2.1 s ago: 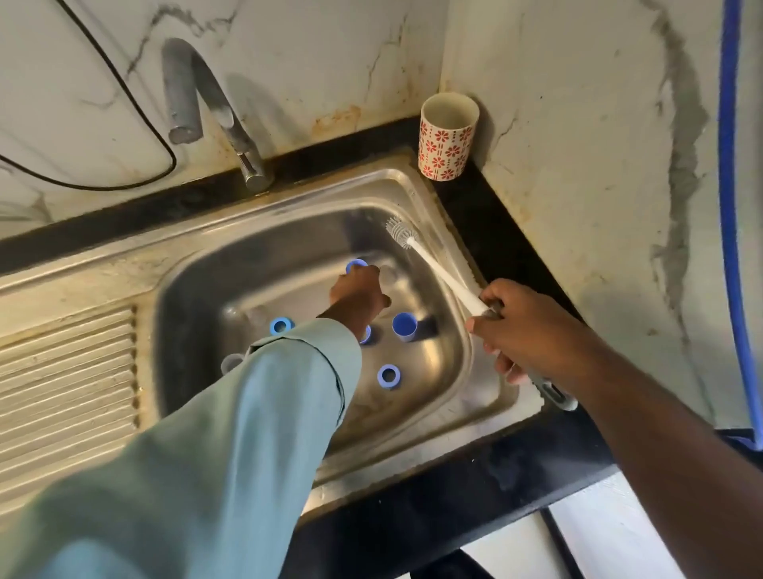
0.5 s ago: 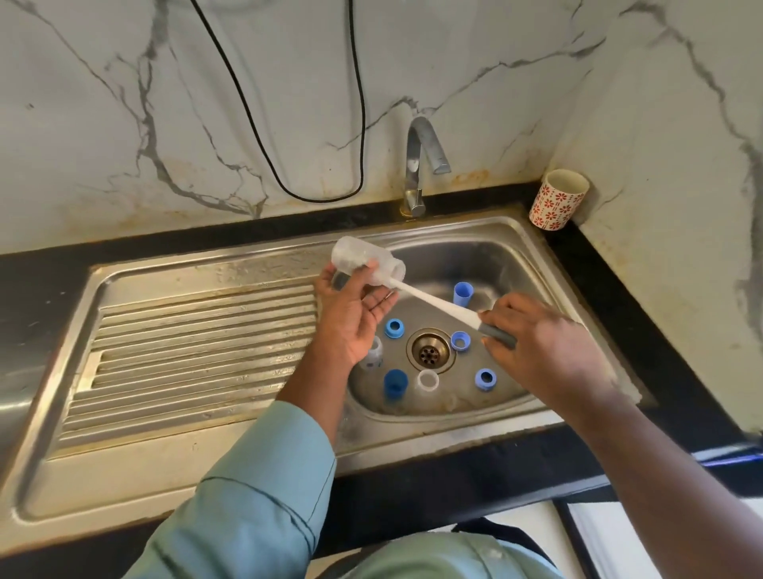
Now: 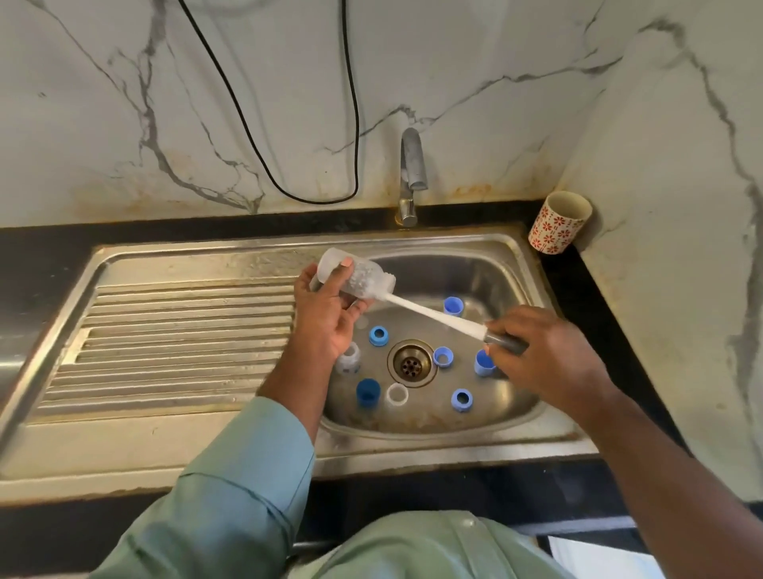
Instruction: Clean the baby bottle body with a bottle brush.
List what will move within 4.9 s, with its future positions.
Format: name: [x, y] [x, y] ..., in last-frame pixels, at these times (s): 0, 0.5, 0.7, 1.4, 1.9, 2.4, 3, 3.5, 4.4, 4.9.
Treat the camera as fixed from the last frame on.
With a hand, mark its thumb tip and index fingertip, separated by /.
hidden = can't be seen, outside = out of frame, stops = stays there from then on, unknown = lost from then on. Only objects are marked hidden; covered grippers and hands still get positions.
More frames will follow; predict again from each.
clear plastic baby bottle body: [355, 275] [350, 271] [345, 272] [340, 279] [339, 274] [344, 269] [335, 244] [345, 254] [332, 242] [336, 250]
white bottle brush with gray handle: [459, 325] [450, 299] [443, 316] [436, 313] [430, 320] [417, 318] [399, 311] [404, 313] [403, 297] [417, 293]
left hand: [354, 266]/[327, 261] [344, 260]/[321, 257] [339, 266]/[318, 259] [333, 273]/[321, 260] [329, 268]/[329, 259] [330, 258]/[335, 256] [322, 232]/[330, 230] [339, 248]/[329, 240] [330, 234]/[311, 230] [327, 234]/[321, 233]
right hand: [493, 350]/[490, 333] [478, 317]/[475, 297] [472, 334]/[464, 317] [463, 330]/[456, 318] [459, 330]/[452, 333] [439, 326]/[437, 348] [418, 319]/[414, 344] [418, 323]/[419, 346] [415, 305]/[419, 312] [434, 299]/[434, 295]

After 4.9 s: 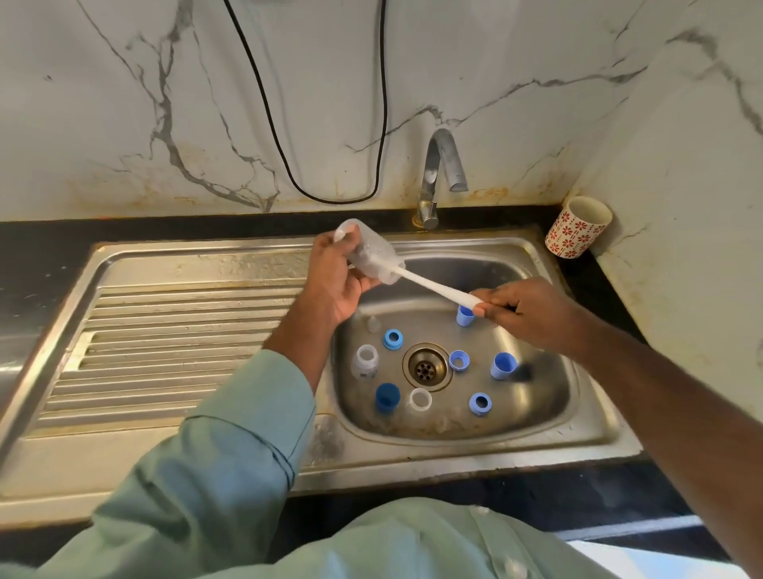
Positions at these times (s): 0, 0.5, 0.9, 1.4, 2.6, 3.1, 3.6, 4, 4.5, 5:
clear plastic baby bottle body: [370, 251] [374, 231] [387, 249] [346, 261] [340, 283] [358, 284] [345, 271] [347, 268] [352, 278] [358, 275]
white bottle brush with gray handle: [457, 296] [459, 302] [521, 277] [462, 332] [453, 311] [478, 314] [452, 317] [462, 284] [449, 294] [459, 298]
left hand: [362, 234]/[353, 233] [362, 210]/[365, 222] [389, 223]/[379, 244] [345, 246]/[330, 246] [343, 261]/[328, 262] [355, 262]/[348, 252] [338, 250]/[333, 243] [344, 246]/[338, 249] [348, 257]/[340, 257] [352, 248]/[343, 254]
right hand: [477, 303]/[473, 299] [477, 317]/[475, 330] [556, 287]/[553, 268] [475, 367]/[483, 349] [480, 317]/[475, 292] [500, 317]/[504, 337] [479, 326]/[475, 346] [481, 298]/[476, 297] [466, 306]/[481, 319] [487, 311]/[481, 295]

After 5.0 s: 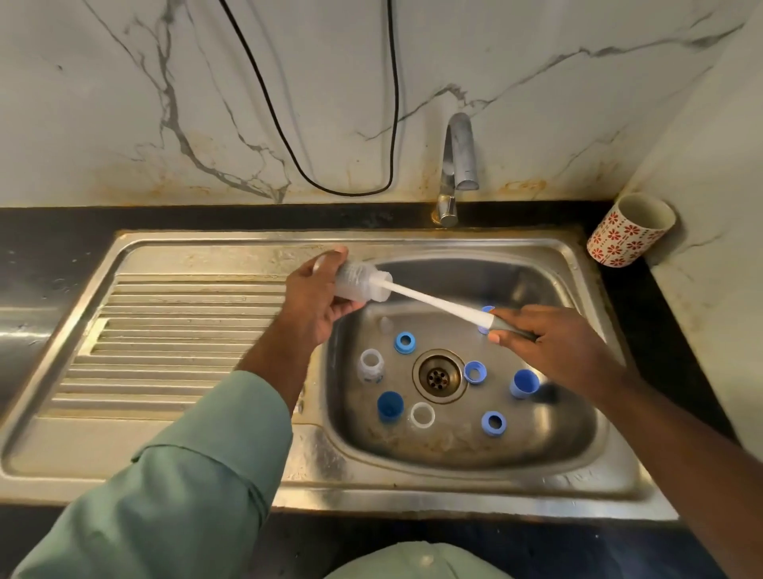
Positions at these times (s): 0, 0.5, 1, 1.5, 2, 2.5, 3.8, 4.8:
clear plastic baby bottle body: [353, 279] [341, 282] [338, 282] [342, 292] [325, 280] [345, 278] [350, 265] [352, 268]
white bottle brush with gray handle: [465, 313] [464, 326] [458, 320] [471, 245] [445, 327] [466, 277] [440, 339] [489, 255]
left hand: [346, 250]/[340, 256] [320, 254]/[322, 264] [332, 250]/[324, 253] [329, 277]/[352, 287] [298, 256]/[301, 259] [326, 256]/[327, 257] [316, 228]/[330, 232] [334, 248]/[332, 252]
right hand: [495, 331]/[491, 311] [492, 348]/[486, 325] [499, 344]/[485, 321] [506, 237]/[502, 223] [463, 363]/[476, 349] [507, 241]/[524, 277] [468, 355]/[457, 395] [513, 247]/[516, 253]

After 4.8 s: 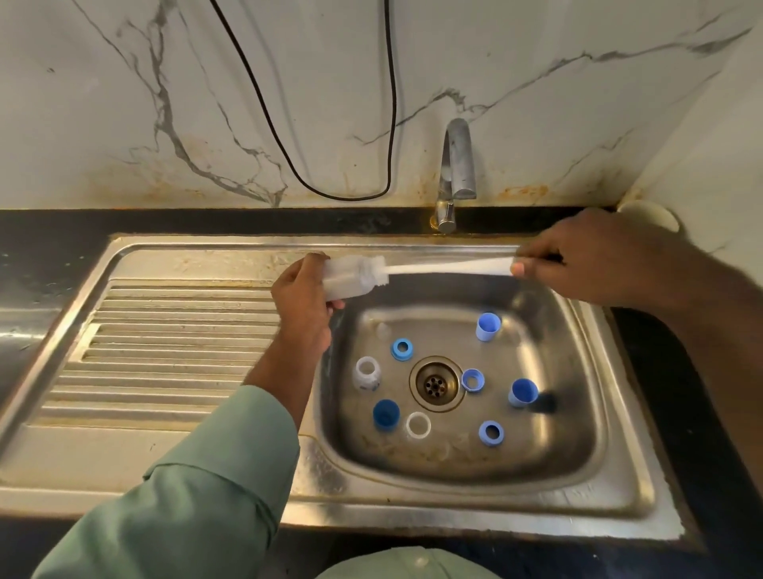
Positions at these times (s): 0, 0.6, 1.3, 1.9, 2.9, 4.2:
clear plastic baby bottle body: [347, 277] [337, 271] [352, 251] [341, 264] [334, 268] [328, 273]
white bottle brush with gray handle: [486, 266] [434, 307] [434, 321] [424, 332] [416, 342] [418, 354]
left hand: [329, 256]/[326, 260] [311, 227]/[341, 250] [319, 223]/[332, 247] [332, 216]/[347, 246] [316, 221]/[331, 247] [316, 232]/[332, 254]
right hand: [511, 259]/[514, 264] [456, 317]/[449, 292] [455, 344]/[449, 333] [449, 354]/[454, 376] [439, 357]/[440, 380] [443, 369]/[434, 395]

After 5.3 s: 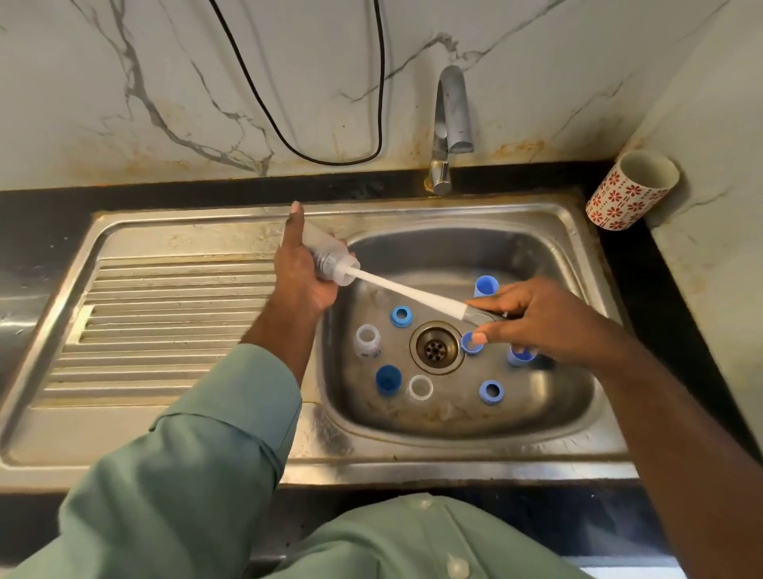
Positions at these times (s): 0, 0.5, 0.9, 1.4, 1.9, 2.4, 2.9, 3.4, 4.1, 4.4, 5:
clear plastic baby bottle body: [324, 253] [318, 242] [326, 241] [331, 245] [323, 253] [331, 241] [311, 237] [310, 246] [327, 254] [329, 256] [339, 250]
white bottle brush with gray handle: [441, 304] [419, 332] [416, 325] [442, 315] [455, 324] [443, 330] [442, 316] [439, 320] [463, 306] [467, 303] [471, 297]
left hand: [310, 204]/[318, 227] [311, 197]/[303, 218] [316, 196]/[314, 218] [325, 207]/[328, 220] [323, 210]/[316, 227] [318, 199]/[316, 219] [304, 200]/[282, 216] [298, 207]/[280, 225] [337, 216]/[310, 223] [334, 220]/[325, 232] [344, 213]/[342, 226]
right hand: [470, 339]/[456, 312] [441, 346]/[430, 350] [439, 340]/[428, 356] [468, 326]/[455, 347] [478, 337]/[471, 345] [464, 334]/[454, 376] [472, 327]/[471, 353] [461, 334]/[459, 355] [488, 312]/[485, 309] [495, 329]/[508, 306] [489, 320]/[497, 293]

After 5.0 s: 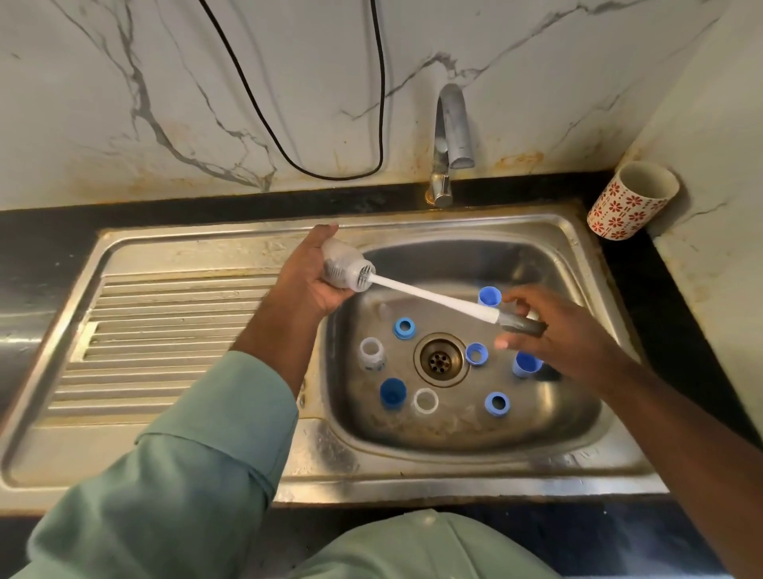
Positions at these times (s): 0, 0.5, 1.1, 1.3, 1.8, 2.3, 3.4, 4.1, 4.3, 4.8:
clear plastic baby bottle body: [342, 265] [341, 262] [321, 253] [322, 253] [322, 257] [323, 244] [341, 249] [352, 263] [355, 260] [356, 256]
white bottle brush with gray handle: [475, 310] [471, 324] [464, 323] [472, 308] [475, 304] [469, 292] [493, 291] [502, 288] [504, 284] [507, 273]
left hand: [346, 228]/[344, 241] [344, 226]/[342, 239] [320, 215]/[297, 236] [320, 215]/[294, 233] [319, 219]/[290, 236] [319, 204]/[290, 227] [336, 218]/[299, 215] [348, 228]/[320, 227] [349, 229]/[315, 225] [351, 226]/[312, 216]
right hand: [494, 333]/[500, 305] [494, 330]/[504, 339] [481, 346]/[481, 324] [498, 326]/[496, 311] [503, 316]/[505, 299] [493, 302]/[488, 264] [510, 318]/[510, 283] [519, 305]/[535, 294] [531, 282]/[534, 284] [533, 272]/[534, 273]

